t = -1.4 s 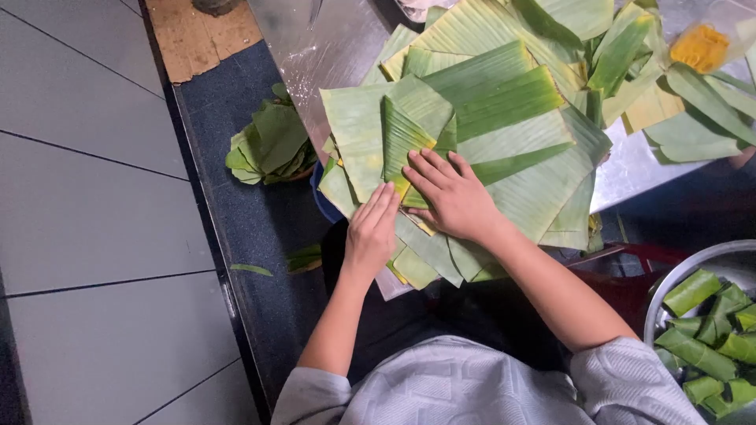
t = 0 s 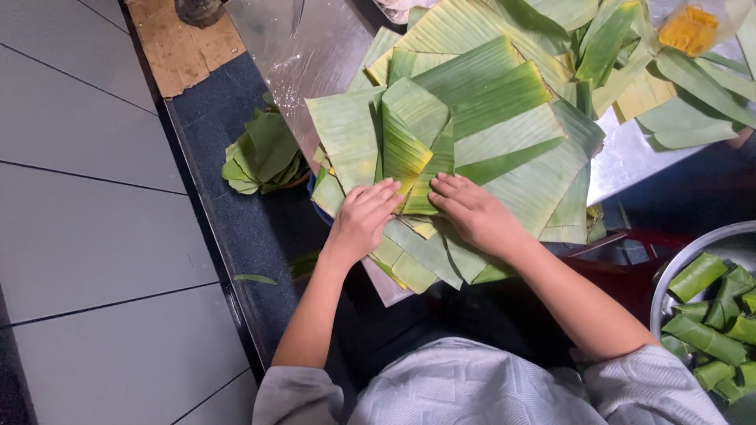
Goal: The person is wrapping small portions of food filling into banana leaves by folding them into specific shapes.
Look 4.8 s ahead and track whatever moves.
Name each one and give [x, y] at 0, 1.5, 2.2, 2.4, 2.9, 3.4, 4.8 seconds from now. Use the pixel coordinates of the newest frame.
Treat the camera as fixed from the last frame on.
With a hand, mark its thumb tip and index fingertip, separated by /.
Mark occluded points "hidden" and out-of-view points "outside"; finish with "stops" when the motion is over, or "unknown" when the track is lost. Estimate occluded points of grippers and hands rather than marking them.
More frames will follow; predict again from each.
folded banana leaf packet: [416, 151] [410, 152] [405, 137] [403, 135] [404, 135] [414, 183] [408, 154]
left hand: [398, 213]/[406, 196] [390, 173]/[396, 165] [386, 154]/[394, 143] [386, 147]/[389, 136] [390, 161]/[393, 139] [393, 209]/[410, 192] [387, 161]/[394, 144]
right hand: [436, 211]/[429, 197] [434, 180]/[431, 167] [433, 144]/[428, 133] [424, 157]/[413, 139] [444, 155]/[414, 135] [450, 189]/[431, 184] [433, 148]/[424, 133]

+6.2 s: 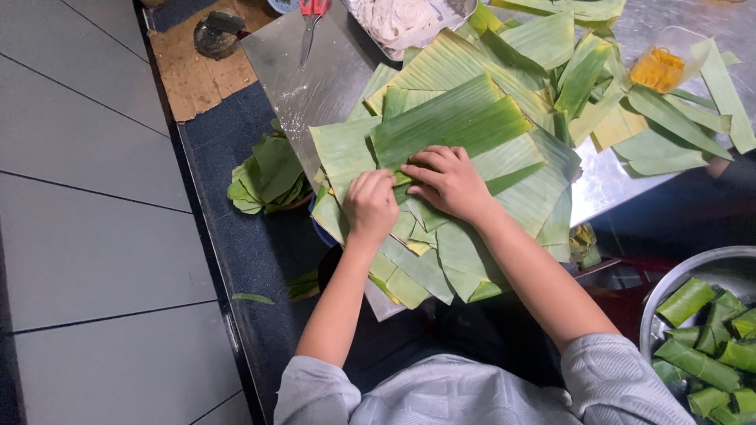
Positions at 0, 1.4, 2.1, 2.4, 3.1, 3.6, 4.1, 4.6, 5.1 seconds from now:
folded banana leaf packet: [403, 177] [403, 186] [478, 165] [455, 152] [447, 151] [452, 153] [463, 165] [458, 156] [462, 161]
left hand: [386, 183]/[395, 180] [391, 209]/[400, 196] [465, 175]/[464, 159] [443, 166]/[436, 153] [441, 164]/[432, 150] [443, 166]/[440, 151] [458, 175]/[453, 159] [453, 168]/[448, 152] [454, 175]/[452, 158]
right hand: [407, 189]/[404, 170] [407, 199]/[401, 190] [554, 129]/[550, 128] [688, 53]/[680, 50] [682, 65]/[700, 54] [675, 53]/[719, 18] [468, 172]/[454, 159] [463, 169]/[460, 164] [468, 161]/[470, 155]

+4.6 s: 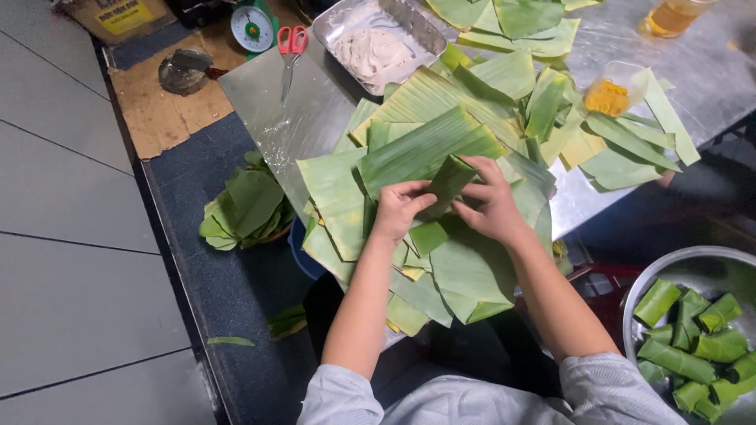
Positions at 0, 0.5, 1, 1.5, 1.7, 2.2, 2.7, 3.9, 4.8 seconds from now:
folded banana leaf packet: [445, 187] [450, 191] [452, 196] [437, 212] [460, 210] [457, 203] [452, 218] [453, 207] [443, 207]
left hand: [441, 198]/[435, 183] [444, 205]/[440, 189] [441, 207]/[439, 195] [425, 215]/[424, 201] [445, 212]/[445, 204] [445, 206]/[444, 197] [441, 213]/[440, 203] [437, 205]/[436, 192] [437, 198]/[440, 193]
right hand: [452, 199]/[449, 195] [457, 191]/[459, 186] [450, 197]/[452, 188] [483, 189]/[480, 199] [453, 203]/[453, 201] [451, 195]/[444, 187] [451, 186]/[449, 189] [465, 231]/[475, 173] [446, 209]/[445, 189]

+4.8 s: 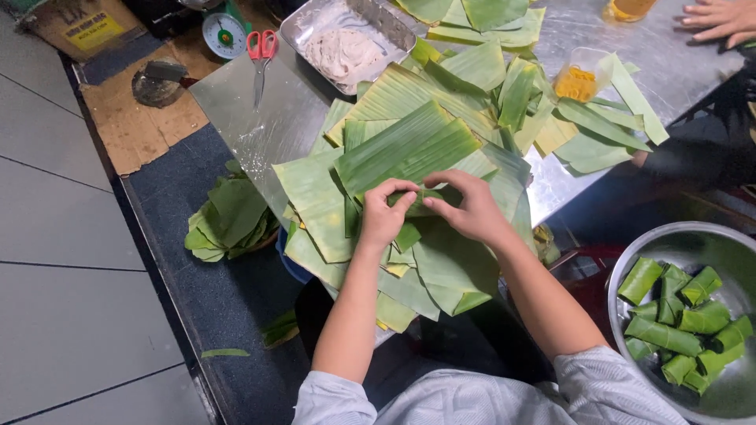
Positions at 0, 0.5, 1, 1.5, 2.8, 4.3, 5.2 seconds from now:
folded banana leaf packet: [423, 202] [405, 223] [407, 227] [407, 208] [407, 219] hidden hidden
left hand: [417, 194]/[420, 188] [406, 235]/[400, 199] [404, 243]/[397, 206] [394, 218]/[396, 205] [416, 248]/[414, 214] unknown
right hand: [426, 204]/[424, 184] [413, 228]/[405, 197] [410, 230]/[409, 194] [415, 198]/[409, 191] [414, 235]/[401, 192] unknown

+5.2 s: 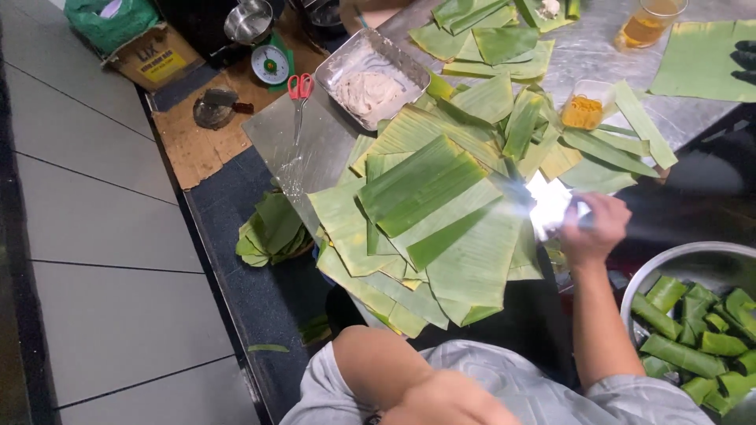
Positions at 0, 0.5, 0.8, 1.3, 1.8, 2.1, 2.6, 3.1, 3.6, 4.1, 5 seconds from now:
banana leaf sheet with curled edges: [439, 215] [439, 215] [439, 215] [439, 215] [439, 215] [439, 215] [439, 215] [439, 215] [439, 215] [426, 207] [411, 250]
right hand: [578, 205]/[575, 199] [569, 233]/[565, 231] [576, 238]/[569, 236] [576, 238]/[570, 235] [571, 235]/[566, 235] [569, 236]/[565, 235] [577, 219]/[570, 216] [532, 192]/[531, 193] [479, 172]/[478, 172] [467, 191]/[460, 151] [454, 237]/[455, 197]

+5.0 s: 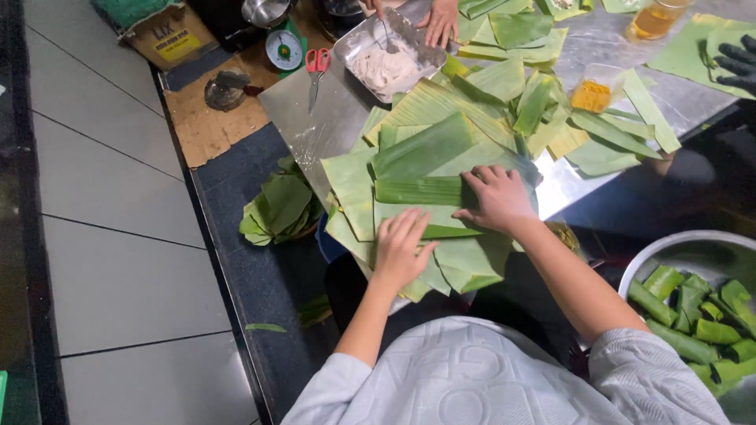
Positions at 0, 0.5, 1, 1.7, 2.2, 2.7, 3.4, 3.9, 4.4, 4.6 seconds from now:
banana leaf sheet with curled edges: [423, 213] [434, 224] [434, 205] [439, 178] [437, 170] [421, 174] [417, 173] [415, 173] stops
small banana leaf with filling: [563, 6] [563, 6] [563, 6] [563, 6] [563, 6] [563, 6] outside outside [408, 210] [415, 214]
left hand: [435, 244]/[428, 215] [466, 262]/[474, 234] [471, 270]/[482, 250] [435, 243]/[420, 229] [419, 231]/[396, 204] [423, 234]/[398, 200] [422, 235]/[399, 198] [424, 231]/[399, 197] [417, 239]/[397, 226] [393, 244]/[392, 240]
right hand: [461, 215]/[465, 176] [484, 226]/[479, 200] [478, 207]/[476, 176] [500, 167]/[494, 161] [494, 193]/[485, 182] [517, 69]/[535, 50] [528, 32]/[553, 25] [521, 21]/outside [433, 231]/[421, 218] [440, 236]/[430, 230]

